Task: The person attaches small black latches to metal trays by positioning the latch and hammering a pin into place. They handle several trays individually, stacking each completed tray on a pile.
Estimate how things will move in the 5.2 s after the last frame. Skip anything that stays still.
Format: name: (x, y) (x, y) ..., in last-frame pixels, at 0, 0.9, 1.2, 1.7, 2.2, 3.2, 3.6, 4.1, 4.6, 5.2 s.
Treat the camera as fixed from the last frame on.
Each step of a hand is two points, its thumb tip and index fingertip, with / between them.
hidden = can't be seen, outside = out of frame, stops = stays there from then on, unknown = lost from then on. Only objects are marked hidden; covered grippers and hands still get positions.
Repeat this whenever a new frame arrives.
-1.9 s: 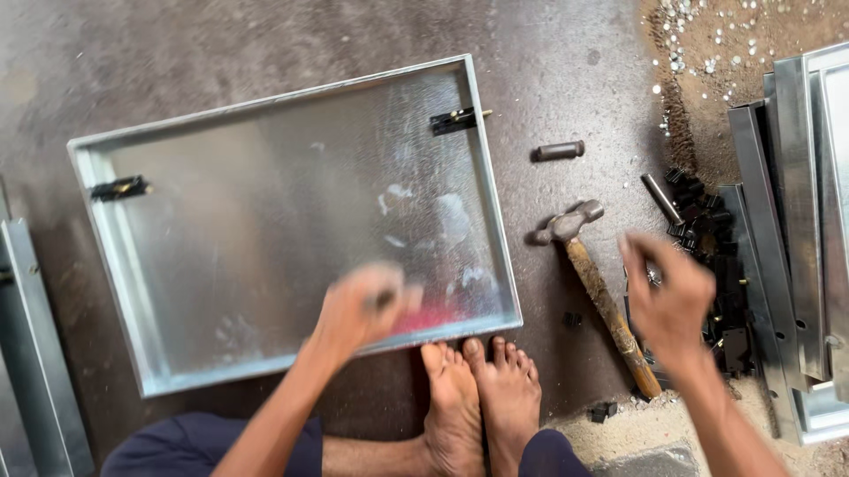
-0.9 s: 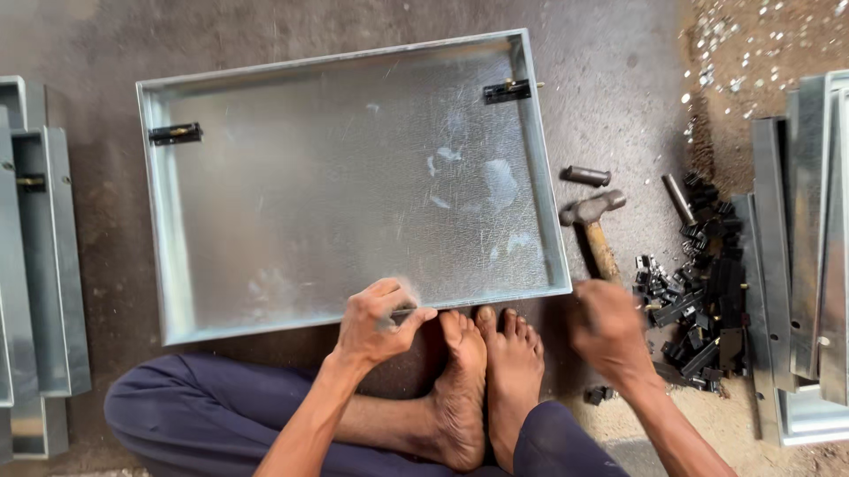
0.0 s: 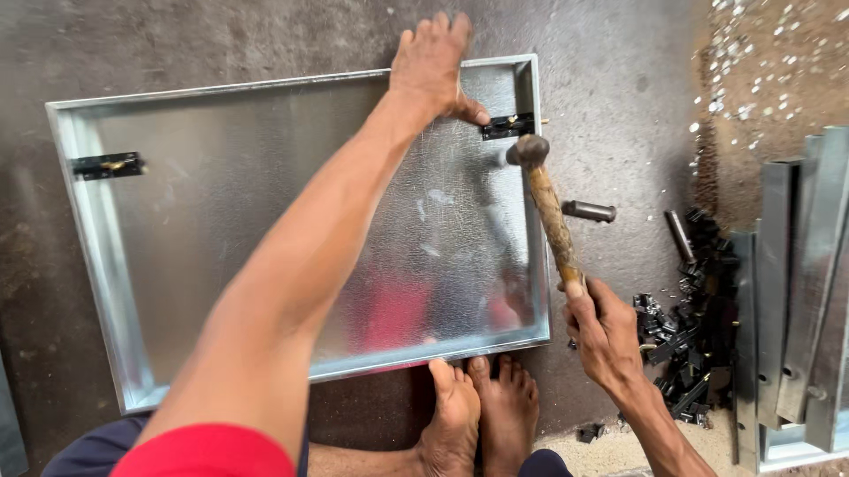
shallow metal tray: (312, 228) (312, 228) (312, 228) (312, 228) (312, 228) (312, 228) (309, 318) outside hidden hidden
wooden-handled hammer: (553, 225) (569, 203) (558, 212) (552, 199) (685, 247) (582, 234) stops
small black latch: (508, 127) (508, 127) (508, 127) (508, 127) (508, 127) (508, 127) (449, 251) outside hidden hidden
left hand: (485, 131)/(458, 36) (485, 126)/(466, 26) (488, 130)/(454, 38) (481, 134)/(456, 38) (483, 135)/(454, 52) (415, 261)/(414, 275) (243, 436)/(246, 402) unknown
right hand: (573, 285)/(560, 292) (577, 271)/(571, 298) (571, 277)/(565, 310) (574, 261)/(564, 299) (590, 279)/(574, 314) (459, 353)/(465, 337) (402, 422)/(411, 382) (192, 438)/(123, 369) unknown

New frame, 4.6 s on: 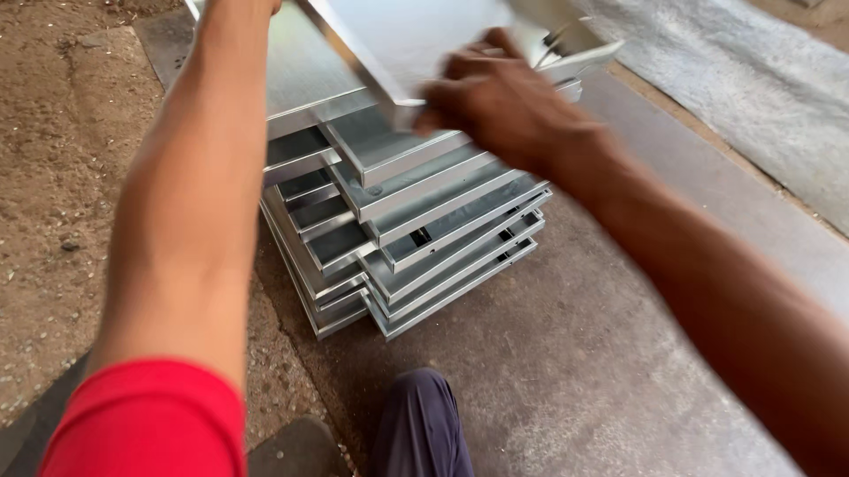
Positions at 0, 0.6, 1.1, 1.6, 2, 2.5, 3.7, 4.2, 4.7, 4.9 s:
shallow metal tray: hidden hidden outside outside (674, 394) (597, 352) (589, 335) stops
left hand: (415, 88)/(400, 83) (552, 263)/(555, 245) outside outside outside outside (639, 476)/(654, 462) outside/(648, 469) stops
right hand: (446, 115)/(422, 113) (585, 307)/(592, 288) outside outside outside outside outside outside outside outside

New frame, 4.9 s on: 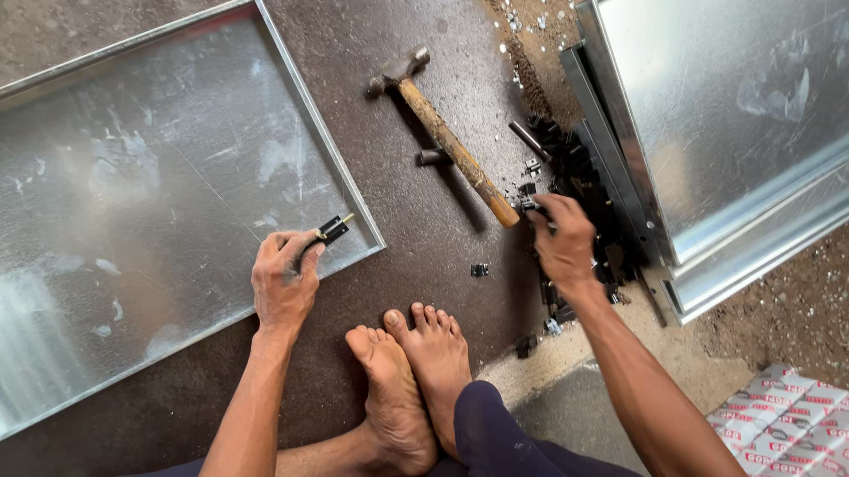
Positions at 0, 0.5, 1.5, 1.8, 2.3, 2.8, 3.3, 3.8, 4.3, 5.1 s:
wooden-handled hammer: (448, 140) (448, 140) (448, 140) (448, 140) (448, 140) (448, 140) (448, 140) (430, 143) (423, 259) (493, 302)
thin steel rod punch: (531, 140) (531, 140) (531, 140) (531, 140) (531, 140) (531, 140) (531, 140) (531, 140) (531, 140) (487, 161)
small black latch: (332, 229) (336, 237) (322, 241) (315, 240) (313, 260) (328, 252) (338, 236) (334, 232) (340, 236) (321, 232)
left hand: (323, 251)/(317, 234) (325, 251)/(320, 236) (320, 250)/(316, 234) (318, 242)/(319, 235) (328, 262)/(328, 252) (344, 260)/(338, 243) (357, 240)/(351, 227) (357, 226)/(342, 231) (356, 230)/(348, 230) (465, 179)/(489, 158)
right hand: (531, 211)/(535, 197) (568, 199)/(572, 200) (539, 224)/(547, 213) (523, 226)/(533, 214) (545, 219)/(549, 214) (381, 227)/(374, 210) (380, 237)/(391, 231) (458, 189)/(477, 170) (449, 301)/(462, 312) (522, 351)/(525, 363)

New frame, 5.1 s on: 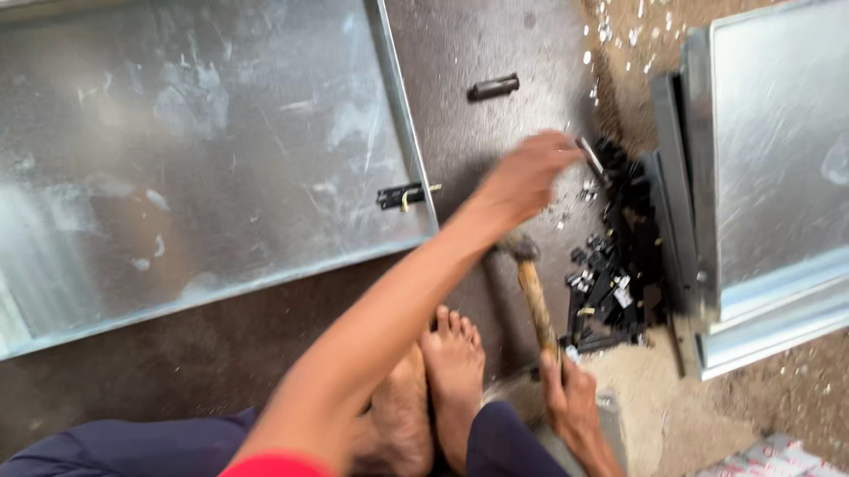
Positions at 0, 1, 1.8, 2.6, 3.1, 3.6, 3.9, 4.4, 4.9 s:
shallow metal tray: (179, 152) (179, 152) (179, 152) (179, 152) (179, 152) (179, 152) (179, 152) (179, 152) (199, 142)
wooden-handled hammer: (535, 302) (692, 237) (545, 221) (550, 245) (753, 337) (717, 357) (539, 306) (587, 316) (587, 316)
thick steel punch: (494, 87) (494, 87) (494, 87) (429, 161) (440, 164) (440, 156) (442, 200) hidden hidden
thin steel rod punch: (590, 158) (436, 161) (486, 165) (575, 315) stops
left hand: (546, 170)/(580, 155) (432, 174)/(437, 151) (465, 170)/(461, 136) (420, 167)/(434, 145) (421, 167)/(436, 151) (428, 166)/(436, 145) (435, 196)/(439, 183) (441, 262)/(413, 185) (410, 268)/(387, 217)
right hand: (549, 358)/(546, 369) (604, 313)/(574, 319) (555, 278)/(558, 306) (558, 298)/(556, 330) (634, 306)/(596, 317) (575, 278)/(546, 275) (552, 347)/(556, 360) (588, 217)/(597, 202) (564, 271)/(569, 268)

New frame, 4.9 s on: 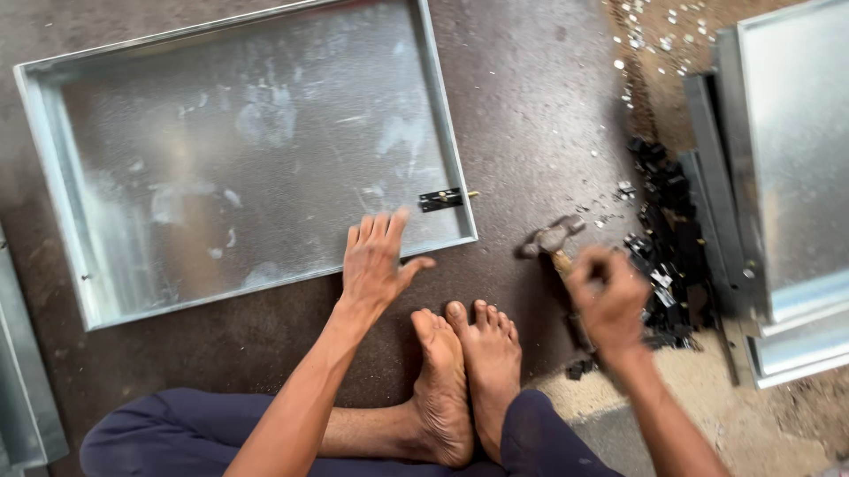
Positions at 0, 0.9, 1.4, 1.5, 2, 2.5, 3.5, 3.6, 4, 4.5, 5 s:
shallow metal tray: (252, 159) (243, 159) (264, 169) (262, 167) (246, 149) (246, 159) (214, 146) stops
wooden-handled hammer: (565, 269) (533, 269) (543, 295) (543, 295) (543, 295) (562, 281) (490, 219) (487, 217) (469, 231) (472, 233) (473, 237)
thick steel punch: hidden hidden hidden (503, 277) (469, 211) hidden hidden hidden hidden hidden hidden
small black latch: (440, 200) (444, 151) (457, 164) (449, 182) (450, 133) (438, 160) (418, 156) stops
left hand: (432, 265)/(409, 218) (421, 225)/(407, 226) (432, 232)/(420, 229) (433, 242)/(420, 232) (421, 205)/(407, 195) (424, 228)/(416, 217) (421, 223)/(417, 217) (421, 225)/(417, 219) (423, 228)/(418, 224) (420, 229)/(415, 228) (427, 165)/(406, 158)
right hand: (577, 259)/(581, 256) (543, 271)/(545, 259) (478, 235)/(474, 225) (495, 265)/(494, 254) (460, 212)/(475, 182) (582, 318)/(608, 314) (508, 277)/(519, 303) (503, 273)/(515, 298) (492, 277)/(504, 298) (494, 279)/(517, 308) (490, 281)/(503, 309)

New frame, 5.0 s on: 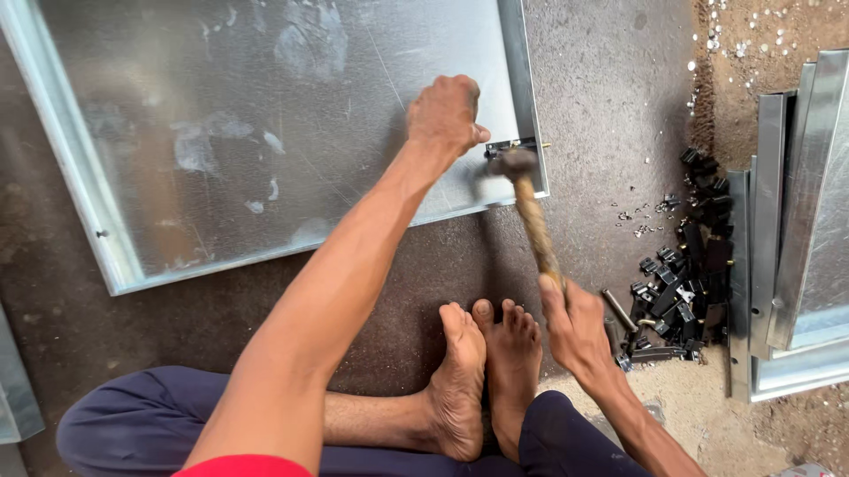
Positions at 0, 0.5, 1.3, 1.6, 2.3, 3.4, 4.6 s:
shallow metal tray: (285, 113) (285, 113) (285, 113) (248, 106) outside (220, 174) (220, 174)
wooden-handled hammer: (536, 232) (554, 233) (599, 237) (586, 241) (647, 264) stops
small black latch: (511, 147) (511, 147) (511, 147) (482, 154) hidden outside outside
left hand: (487, 137)/(466, 126) (484, 132)/(472, 101) (490, 133)/(469, 107) (388, 244)/(369, 217) unknown
right hand: (546, 280)/(551, 307) (565, 284)/(555, 294) (601, 286)/(615, 298) (595, 289)/(606, 275) (639, 117)/(625, 103) (689, 244)/(709, 232) (546, 56)/(544, 44)

